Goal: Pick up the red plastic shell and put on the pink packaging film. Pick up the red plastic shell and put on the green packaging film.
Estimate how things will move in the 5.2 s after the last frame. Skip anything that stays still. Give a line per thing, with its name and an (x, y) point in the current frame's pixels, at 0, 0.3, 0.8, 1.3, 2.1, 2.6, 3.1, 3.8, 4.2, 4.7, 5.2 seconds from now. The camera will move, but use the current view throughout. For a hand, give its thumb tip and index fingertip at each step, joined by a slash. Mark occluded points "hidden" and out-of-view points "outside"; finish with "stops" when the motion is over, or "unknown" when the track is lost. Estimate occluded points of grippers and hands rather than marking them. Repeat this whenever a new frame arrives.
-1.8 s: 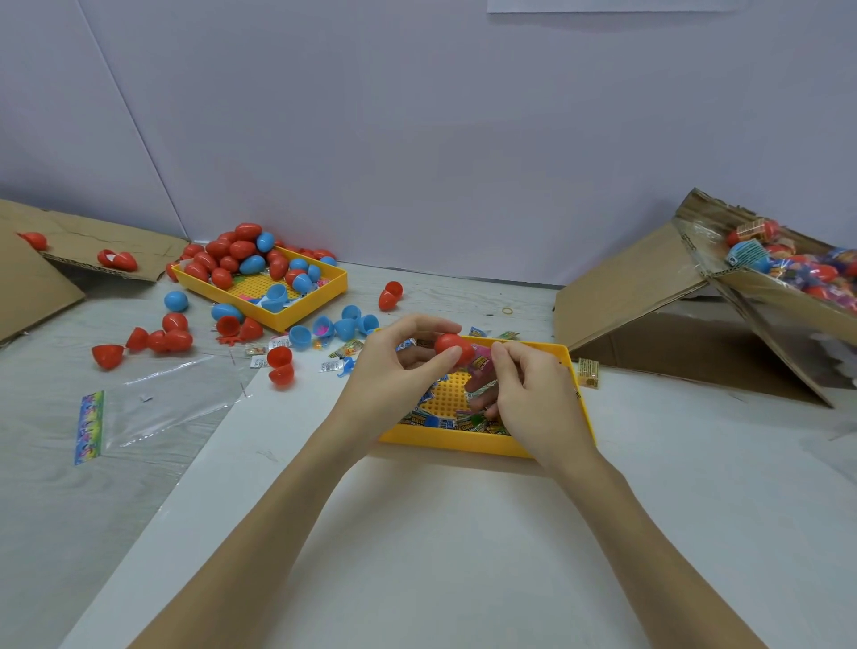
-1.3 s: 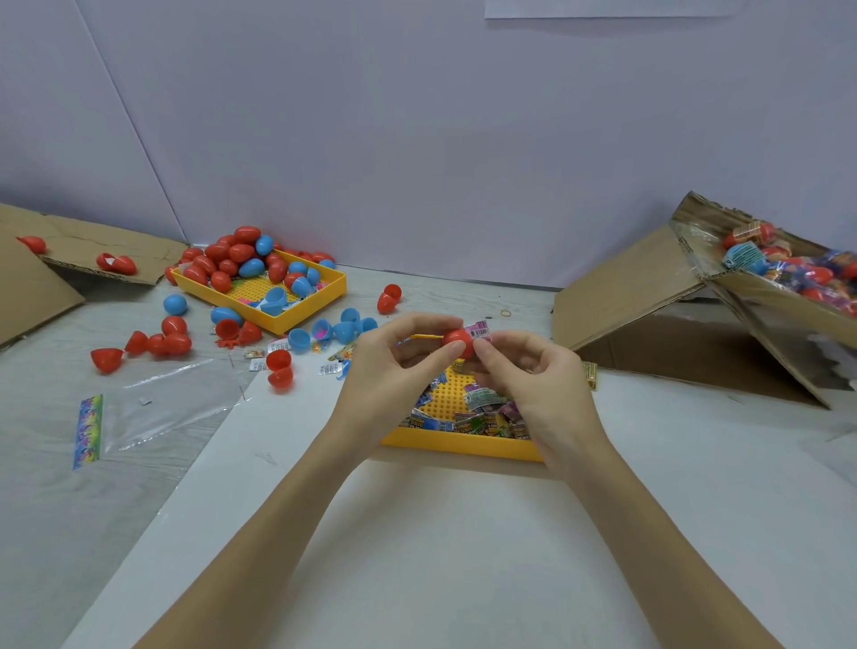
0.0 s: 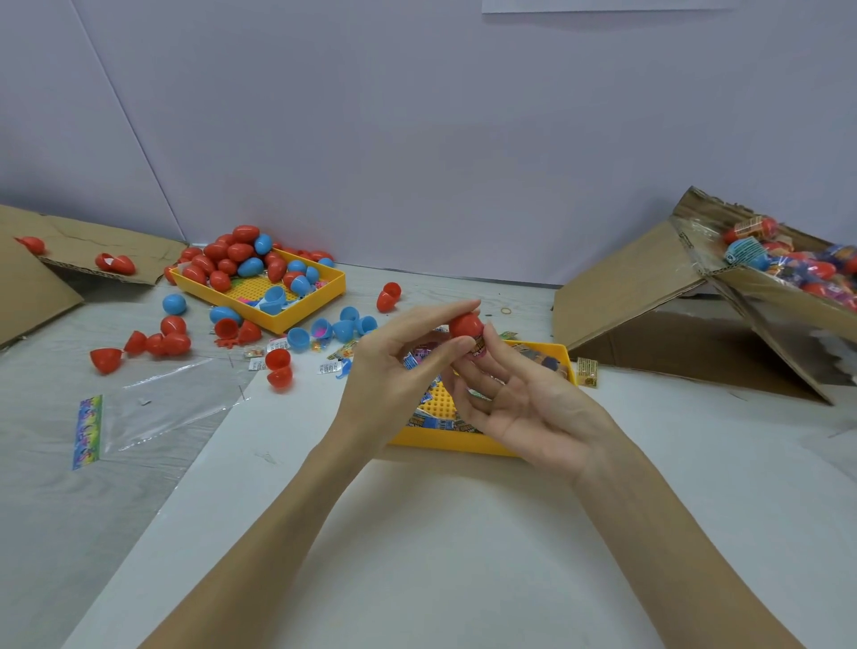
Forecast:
red plastic egg shell: (466, 328) (473, 338) (462, 340) (854, 227) hidden hidden hidden hidden hidden hidden hidden
red plastic egg shell: hidden hidden hidden hidden hidden (269, 280) (378, 291) (457, 348) (453, 336) (433, 335) (451, 347)
green packaging film: hidden hidden hidden hidden hidden hidden hidden hidden hidden (478, 392) (491, 368)
left hand: (467, 338)/(469, 293) (458, 339)/(464, 303) (464, 349)/(467, 314) (393, 295)/(414, 302) (260, 271)/(253, 238) (275, 289)/(270, 282) (394, 292)/(387, 273) (460, 362)/(463, 315) (447, 341)/(447, 317) (426, 326)/(433, 310) (457, 347)/(479, 338)
right hand: (479, 325)/(453, 335) (478, 326)/(450, 340) (477, 326)/(442, 346) (685, 220)/(606, 222) (483, 344)/(457, 359) (482, 346)/(456, 362) (488, 348)/(464, 361) (465, 351)/(460, 356) (496, 339)/(477, 357) (470, 390)/(475, 389) (483, 353)/(457, 369)

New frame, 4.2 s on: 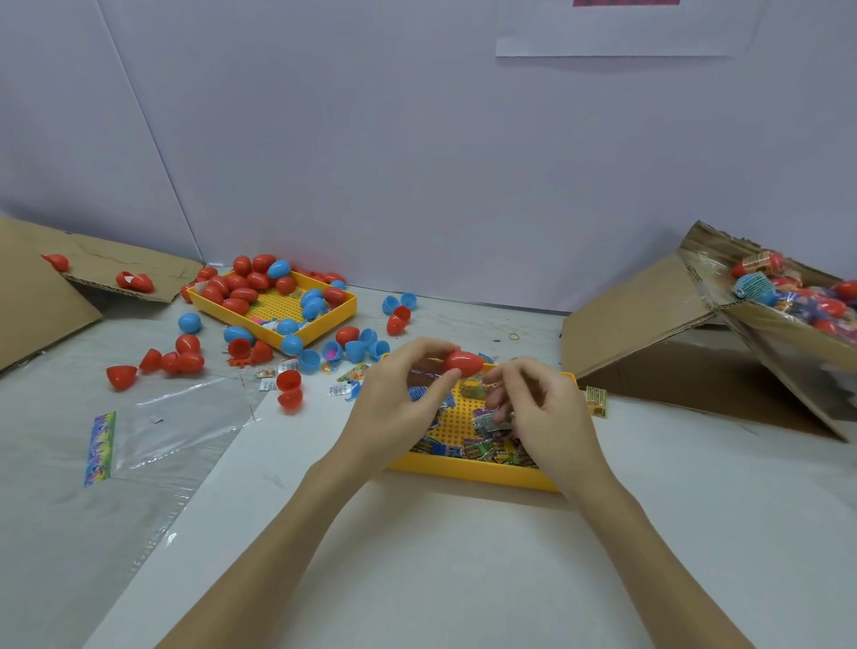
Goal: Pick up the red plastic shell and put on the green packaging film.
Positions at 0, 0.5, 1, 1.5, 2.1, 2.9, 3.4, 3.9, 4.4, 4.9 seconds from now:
red plastic egg shell: (463, 363) (444, 361) (461, 374) (445, 378) (466, 373) (465, 374) (464, 373) (468, 364) (475, 361) (478, 368)
green packaging film: hidden (487, 420) (501, 397) (486, 396) (492, 378) (487, 378) (485, 369) (488, 367) (484, 377) (484, 379)
left hand: (457, 368)/(458, 344) (437, 353)/(443, 337) (468, 375)/(489, 366) (475, 383)/(470, 383) (466, 370)/(469, 334) (464, 376)/(467, 335) (465, 376)/(461, 349) (473, 379)/(472, 344) (477, 371)/(486, 331) (467, 367)/(481, 341)
right hand: (506, 367)/(487, 385) (479, 417)/(484, 417) (493, 381)/(467, 397) (493, 371)/(467, 391) (502, 364)/(486, 377) (487, 379)/(488, 365) (486, 379)/(491, 360) (484, 381)/(484, 363) (484, 364)/(455, 372) (483, 360)/(453, 365)

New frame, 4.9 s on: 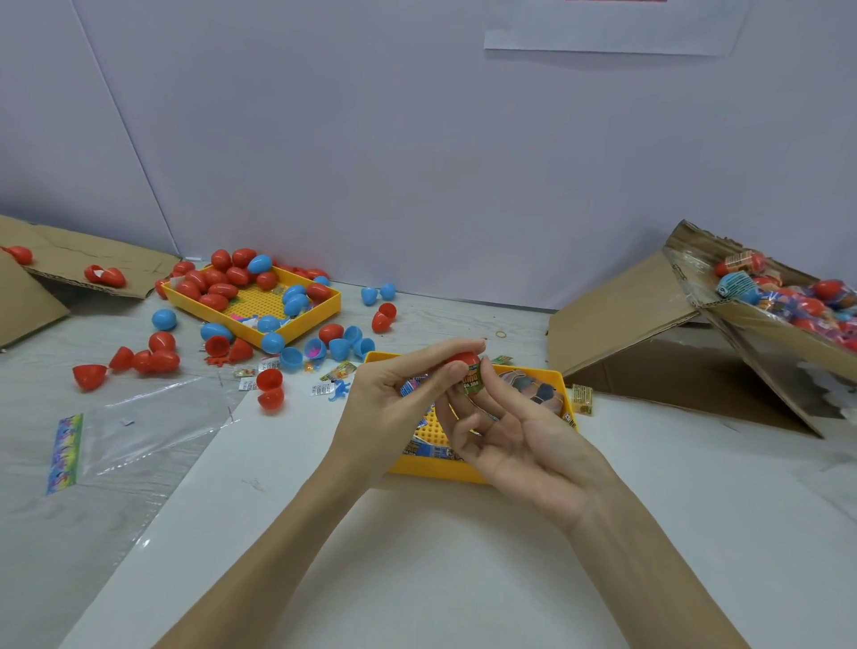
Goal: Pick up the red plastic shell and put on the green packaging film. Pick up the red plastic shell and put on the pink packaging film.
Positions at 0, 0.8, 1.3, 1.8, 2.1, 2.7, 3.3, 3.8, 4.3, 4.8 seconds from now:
red plastic egg shell: (466, 367) (715, 249) hidden hidden hidden hidden hidden hidden hidden hidden
red plastic egg shell: hidden hidden hidden hidden hidden (431, 362) (410, 380) (403, 397) (391, 391) (393, 392)
pink packaging film: hidden hidden hidden hidden hidden hidden hidden (452, 394) (445, 380) (448, 373)
left hand: (455, 366)/(468, 339) (407, 332)/(435, 324) (342, 315)/(345, 312) (233, 292)/(239, 285) (239, 297)/(248, 284) (440, 361)/(456, 345) (423, 385)/(432, 343) (452, 400)/(448, 376) (433, 377)/(435, 382) (423, 367)/(440, 361)
right hand: (471, 359)/(440, 364) (684, 259)/(637, 227) (472, 380)/(447, 397) (474, 377)/(450, 391) (474, 376)/(449, 390) (489, 381)/(474, 374) (475, 388)/(477, 392) (456, 383)/(457, 391) (457, 376)/(454, 360) (466, 374)/(465, 377)

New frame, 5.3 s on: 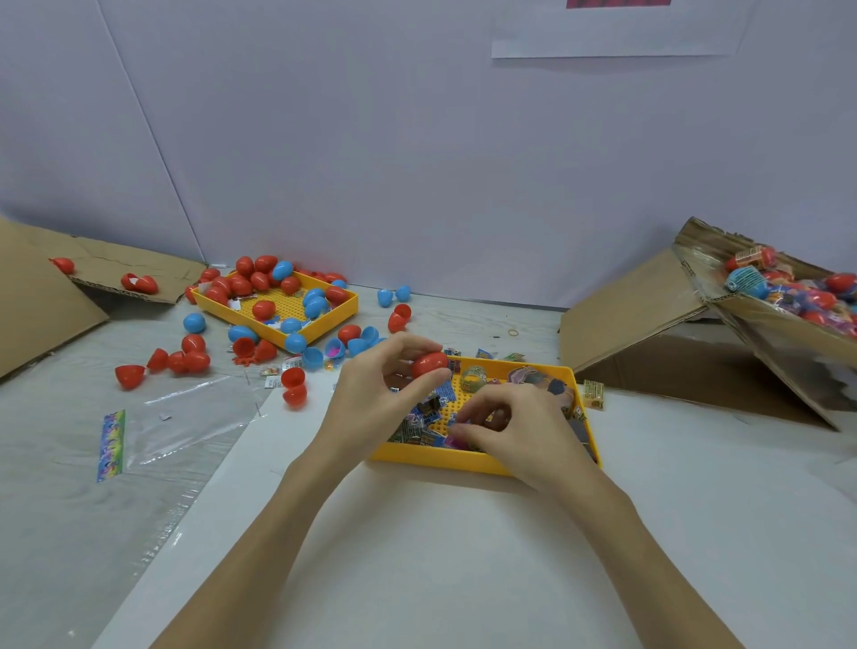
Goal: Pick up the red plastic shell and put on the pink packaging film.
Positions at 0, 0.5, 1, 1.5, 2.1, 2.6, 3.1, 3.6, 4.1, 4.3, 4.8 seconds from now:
red plastic egg shell: (430, 365) (419, 367) (428, 382) (415, 383) (425, 370) (448, 369) (456, 371) (461, 376) (460, 368) stops
pink packaging film: (458, 436) (458, 417) (489, 389) (467, 387) (493, 384) (480, 380) (483, 379) (480, 375) (477, 367) stops
left hand: (447, 370)/(438, 346) (426, 367)/(446, 353) (423, 372)/(450, 380) (458, 374)/(459, 372) (442, 361)/(445, 331) (459, 371)/(450, 353) (456, 369)/(459, 349) (465, 390)/(457, 358) (458, 380)/(457, 344) (455, 378)/(456, 340) (458, 377)/(460, 337)
right hand: (447, 424)/(455, 424) (458, 405)/(462, 410) (467, 390)/(471, 371) (456, 391)/(454, 363) (483, 377)/(465, 369) (484, 371)/(469, 390) (492, 365)/(475, 382) (477, 374)/(463, 377) (475, 380)/(475, 356) (473, 380)/(473, 353) (472, 379)/(472, 349)

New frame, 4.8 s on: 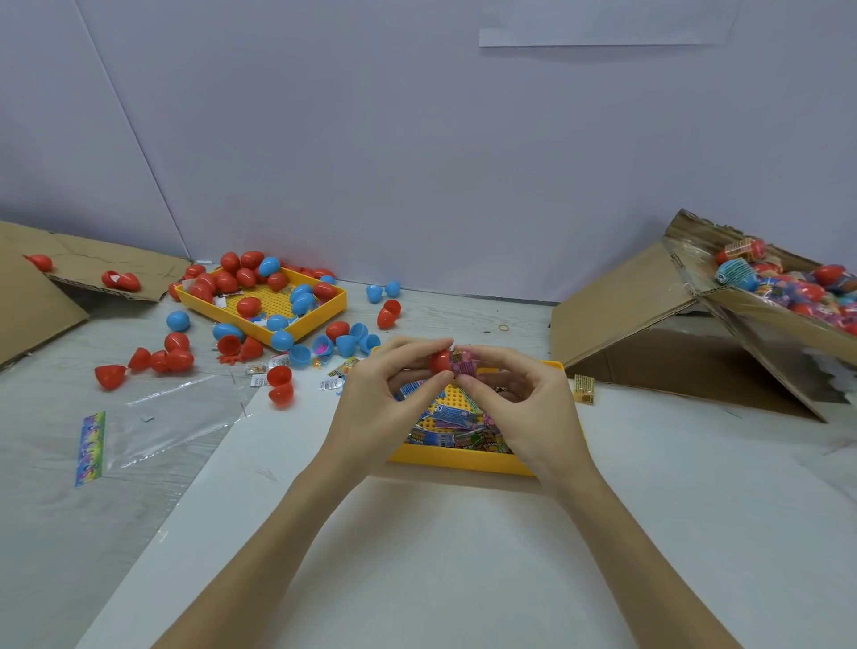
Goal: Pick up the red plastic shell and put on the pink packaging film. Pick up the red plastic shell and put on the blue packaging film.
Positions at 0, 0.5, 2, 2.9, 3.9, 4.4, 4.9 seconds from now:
red plastic egg shell: (446, 361) (446, 354) (458, 367) (814, 256) stops
pink packaging film: (463, 361) (466, 357) (460, 371) (824, 256) stops
red plastic egg shell: hidden hidden hidden hidden (341, 301) (447, 353) (422, 357)
left hand: (446, 374)/(448, 333) (449, 367)/(442, 330) (434, 349)/(452, 317) (359, 331)/(361, 331) (358, 300)/(370, 291) (444, 346)/(454, 343) (438, 354)/(442, 336)
right hand: (460, 376)/(460, 345) (459, 368)/(459, 343) (465, 353)/(437, 365) (466, 369)/(448, 395) (447, 398)/(453, 392) (454, 399)/(457, 395) (471, 373)/(469, 377)

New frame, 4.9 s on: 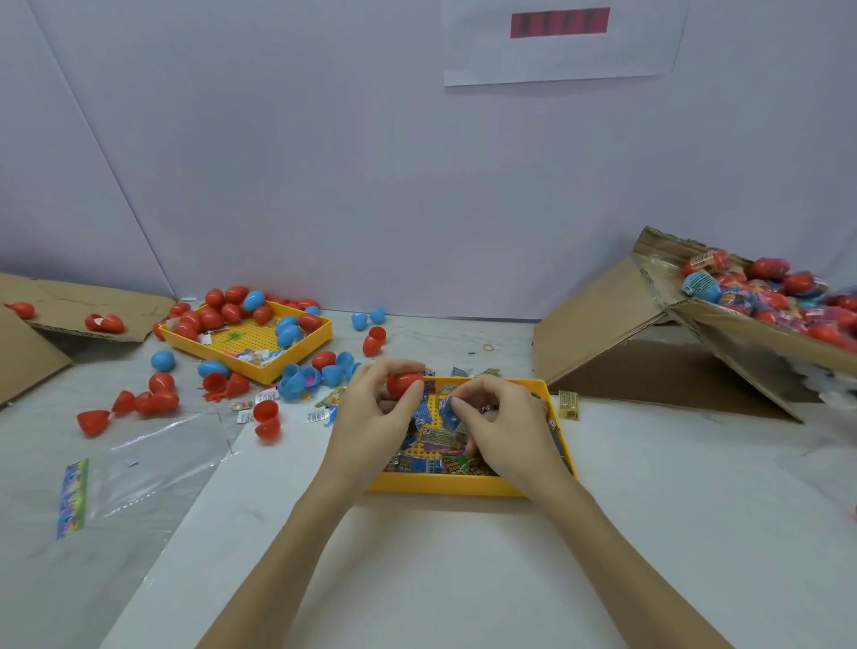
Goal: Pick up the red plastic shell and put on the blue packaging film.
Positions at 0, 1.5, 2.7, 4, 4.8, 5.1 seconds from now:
red plastic egg shell: (404, 384) (406, 402) (402, 404) (436, 388) stops
blue packaging film: (451, 411) (441, 379) (442, 397) (462, 390) (455, 385) (455, 376)
left hand: (421, 380)/(423, 362) (439, 395)/(435, 391) (432, 390)/(431, 398) (436, 391)/(443, 362) (443, 398)/(432, 360) (440, 392)/(421, 350)
right hand: (455, 397)/(453, 400) (473, 366)/(451, 384) (454, 381)/(458, 362) (464, 382)/(460, 388) (457, 379)/(448, 383) (457, 386)/(460, 368)

